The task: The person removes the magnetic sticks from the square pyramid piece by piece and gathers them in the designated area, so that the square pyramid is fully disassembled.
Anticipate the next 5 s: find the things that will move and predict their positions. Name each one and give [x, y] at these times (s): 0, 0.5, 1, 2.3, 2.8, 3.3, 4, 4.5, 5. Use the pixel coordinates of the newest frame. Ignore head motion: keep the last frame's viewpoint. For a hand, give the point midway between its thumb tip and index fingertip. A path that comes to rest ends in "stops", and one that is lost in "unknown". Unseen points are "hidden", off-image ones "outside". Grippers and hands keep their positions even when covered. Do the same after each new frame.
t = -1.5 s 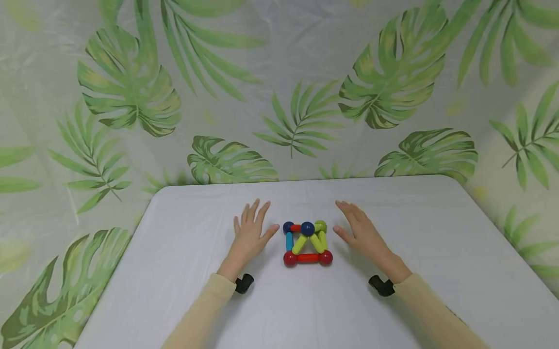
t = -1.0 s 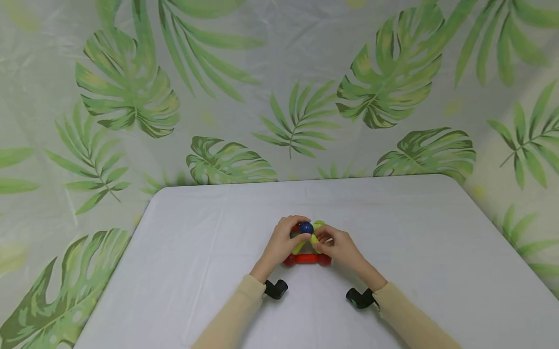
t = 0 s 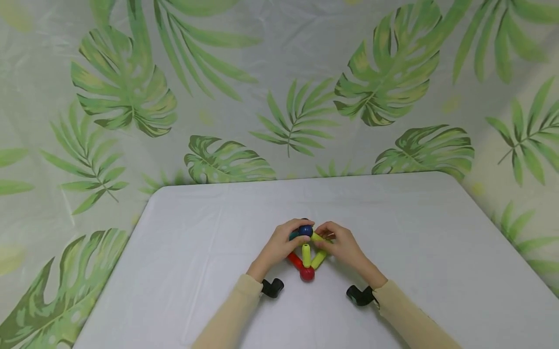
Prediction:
dark blue magnetic ball: [306, 232] [303, 227] [309, 229] [286, 191] stops
dark blue magnetic ball: [305, 220] [315, 227] [325, 233] stops
red magnetic ball: [307, 274] [294, 271] stops
lime yellow magnetic stick: hidden hidden hidden [299, 241] [299, 241] [300, 240] [253, 208] [245, 203] [245, 202]
red magnetic stick: [306, 227] [313, 227] [319, 232] stops
lime yellow magnetic stick: [320, 239] [318, 244] [319, 253] stops
light blue magnetic stick: [294, 235] hidden hidden [306, 236] stops
lime yellow magnetic stick: [319, 259] [312, 264] [309, 270] stops
left hand: [314, 228] [313, 225] [317, 227] [291, 189] [290, 193] [305, 241] [262, 207] [252, 202] [298, 220]

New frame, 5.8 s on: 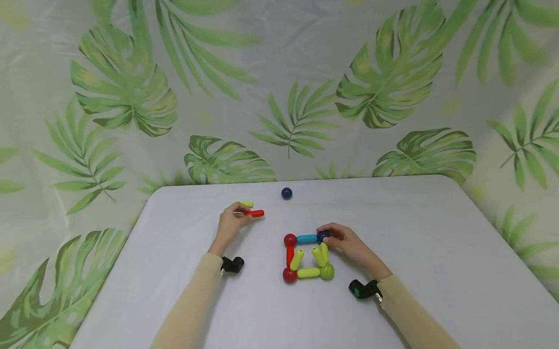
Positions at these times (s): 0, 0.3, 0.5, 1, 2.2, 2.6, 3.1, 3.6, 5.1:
red magnetic ball: [290, 240] [290, 240] [290, 240] [290, 240] [290, 240] [290, 240] [290, 240] [290, 240] [290, 227]
red magnetic stick: [255, 213] [244, 210] stops
lime yellow magnetic stick: [297, 259] [297, 259] [297, 259] [297, 259] [244, 213] stops
lime yellow magnetic stick: [319, 256] [319, 256] [319, 256] [319, 256] [319, 256] [319, 256] [313, 259] [283, 233] [243, 217]
left hand: [256, 214] [244, 208] [243, 207] [298, 246] [242, 211] [297, 234] [313, 256] [283, 232] [298, 228]

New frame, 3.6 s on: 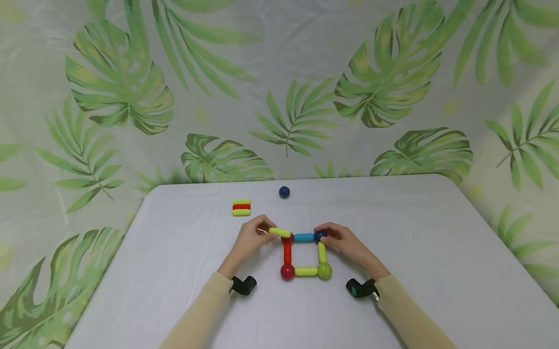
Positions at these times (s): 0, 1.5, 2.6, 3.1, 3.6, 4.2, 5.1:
red magnetic ball: [287, 239] [288, 225] [284, 200] stops
lime yellow magnetic stick: [280, 232] [241, 215] stops
light blue magnetic stick: [304, 238] [304, 238] [304, 238] [295, 233] [240, 223] stops
red magnetic stick: [287, 254] [287, 254] [287, 254] [287, 254] [287, 254] [287, 254] [243, 228]
left hand: [281, 231] [295, 227] [298, 216] [299, 232] [245, 222] [291, 245] [244, 226]

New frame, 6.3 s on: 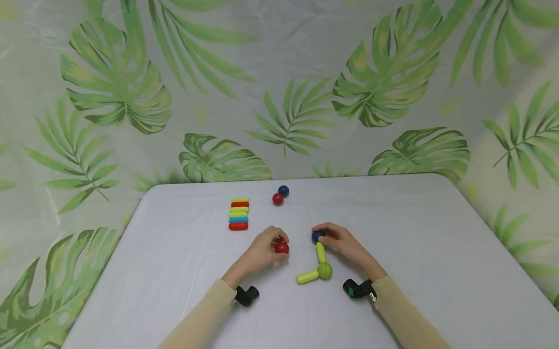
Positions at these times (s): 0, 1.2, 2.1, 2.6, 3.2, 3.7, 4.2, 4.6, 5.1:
red magnetic ball: [278, 199] [278, 199] [296, 217] [280, 205] stops
red magnetic ball: [281, 248] [270, 195] stops
lime green magnetic ball: [325, 271] [325, 271] [325, 271] [325, 271] [325, 271] [325, 271] [325, 272] [314, 272] [294, 260]
lime yellow magnetic stick: [307, 277] [307, 277] [307, 277] [307, 277] [307, 277] [297, 262] [241, 232] stops
lime yellow magnetic stick: [321, 253] [321, 253] [321, 253] [321, 253] [321, 253] [321, 253] [321, 253] [317, 254] [309, 252]
left hand: [292, 247] [275, 188] [301, 214] [286, 202] [313, 259] [302, 260] [245, 231] [251, 230] [302, 259]

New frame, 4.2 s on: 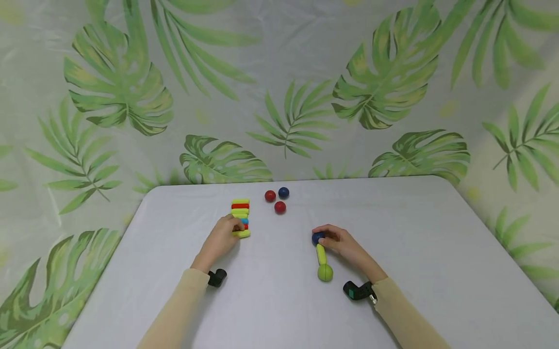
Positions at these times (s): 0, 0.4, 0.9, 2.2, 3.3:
dark blue magnetic ball: [318, 238] [319, 240] [322, 244] [321, 248] [306, 228]
lime green magnetic ball: [325, 273] [314, 274] [294, 261] [270, 214] [270, 214]
lime yellow magnetic stick: [321, 255] [317, 255] [309, 253] [306, 251] [239, 239]
left hand: [245, 233] [251, 231] [302, 260] [310, 245] [247, 239]
right hand: [318, 235] [319, 236] [324, 242] [322, 244] [309, 225]

